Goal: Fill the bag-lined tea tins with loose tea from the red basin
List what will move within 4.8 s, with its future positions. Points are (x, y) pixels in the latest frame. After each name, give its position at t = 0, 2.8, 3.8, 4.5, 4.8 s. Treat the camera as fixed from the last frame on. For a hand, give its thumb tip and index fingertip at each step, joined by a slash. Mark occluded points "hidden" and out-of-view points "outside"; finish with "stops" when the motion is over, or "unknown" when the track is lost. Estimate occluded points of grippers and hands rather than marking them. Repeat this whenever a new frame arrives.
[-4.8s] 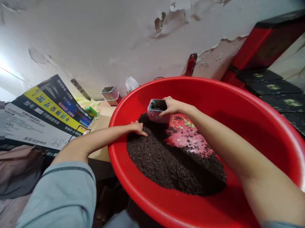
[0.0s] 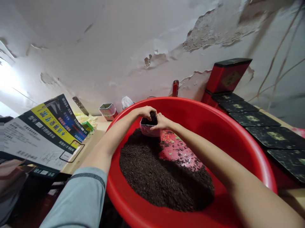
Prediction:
left hand: (149, 120)/(155, 117) (137, 139)/(141, 137) (148, 115)/(153, 111) (145, 157)/(151, 148) (142, 153)/(150, 147)
right hand: (151, 129)/(151, 114) (154, 112)/(153, 114) (156, 104)/(152, 111) (156, 123)/(152, 127) (156, 123)/(151, 127)

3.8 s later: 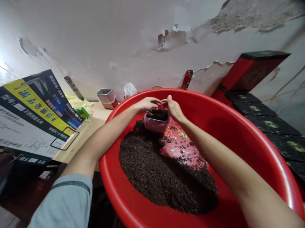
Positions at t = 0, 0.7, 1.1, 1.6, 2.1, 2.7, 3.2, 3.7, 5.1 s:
left hand: (155, 108)/(161, 104) (146, 151)/(151, 142) (143, 148)/(151, 142) (143, 135)/(147, 135) (155, 113)/(158, 109) (141, 119)/(141, 112) (143, 152)/(142, 141) (141, 131)/(144, 129) (146, 100)/(154, 104)
right hand: (167, 96)/(159, 103) (163, 117)/(157, 121) (162, 117)/(155, 121) (159, 109)/(154, 110) (158, 106)/(157, 99) (160, 108)/(153, 103) (160, 109)/(153, 104) (161, 108)/(156, 98) (154, 114)/(149, 115)

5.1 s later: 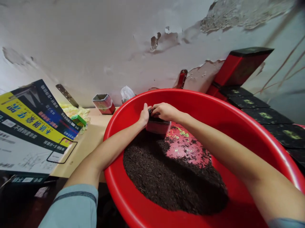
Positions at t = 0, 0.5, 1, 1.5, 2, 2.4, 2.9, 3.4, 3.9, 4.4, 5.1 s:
left hand: (145, 103)/(153, 105) (147, 104)/(156, 108) (145, 103)/(155, 107) (138, 99)/(147, 101) (128, 90)/(138, 92) (131, 89)/(139, 93) (134, 91)/(141, 94) (157, 134)/(160, 112) (156, 132)/(158, 112) (155, 132)/(160, 113) (157, 130)/(157, 110)
right hand: (155, 117)/(150, 118) (154, 115)/(149, 117) (152, 117)/(149, 118) (148, 127)/(146, 125) (146, 148)/(147, 145) (140, 140)/(141, 139) (148, 115)/(149, 114) (161, 122)/(157, 111) (164, 131)/(159, 117) (163, 129)/(159, 117) (162, 127)/(159, 114)

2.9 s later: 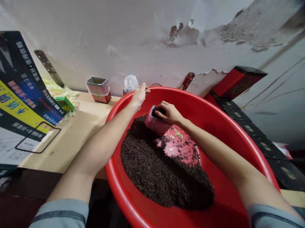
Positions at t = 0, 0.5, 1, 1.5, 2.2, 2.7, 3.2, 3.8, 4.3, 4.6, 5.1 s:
left hand: (145, 81)/(149, 86) (161, 132)/(165, 110) (158, 130)/(162, 110) (158, 129)/(165, 111) (161, 128)/(162, 108) (141, 137)/(141, 126) (144, 131)/(146, 127) (162, 108)/(169, 106) (144, 120)/(147, 117) unknown
right hand: (155, 111)/(155, 110) (166, 120)/(163, 108) (167, 130)/(164, 115) (166, 128)/(164, 115) (166, 126)/(164, 112) (149, 169)/(142, 158) (162, 136)/(158, 135) (169, 112)/(165, 108) (171, 132)/(171, 126) (164, 140)/(164, 133) (158, 152)/(150, 144)

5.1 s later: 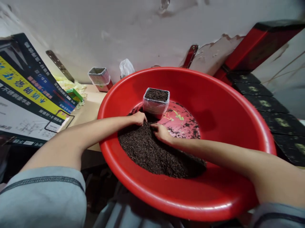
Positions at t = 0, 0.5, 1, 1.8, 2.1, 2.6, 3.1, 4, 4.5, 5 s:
red and black tea tin: (156, 104) (156, 104) (156, 104) (156, 104) (156, 104) (156, 104) (156, 104) (156, 104) (156, 104) (152, 115)
clear plastic liner bag: (156, 103) (156, 103) (156, 103) (156, 103) (156, 103) (154, 100) (159, 87) (160, 89) (156, 94) (153, 98)
left hand: (140, 126)/(147, 123) (148, 100)/(155, 97) (149, 90)/(159, 81) (148, 106)/(153, 88) (154, 105)/(150, 83) (145, 89)/(146, 94) (127, 72)/(128, 62) (151, 94)/(152, 92) (157, 90)/(167, 79) (162, 117)/(156, 97)
right hand: (155, 132)/(148, 126) (154, 102)/(152, 97) (160, 93)/(156, 86) (151, 104)/(151, 88) (151, 103)/(152, 87) (166, 98)/(166, 99) (194, 75)/(200, 64) unknown

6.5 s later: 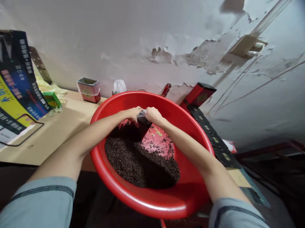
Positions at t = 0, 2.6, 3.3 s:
black tin lid with gold emblem: hidden (139, 96) (143, 117)
left hand: (139, 128)/(144, 112) (127, 98)/(135, 94) (136, 124)/(145, 111)
right hand: (146, 112)/(147, 113) (146, 127)/(146, 126) (147, 122)/(150, 112)

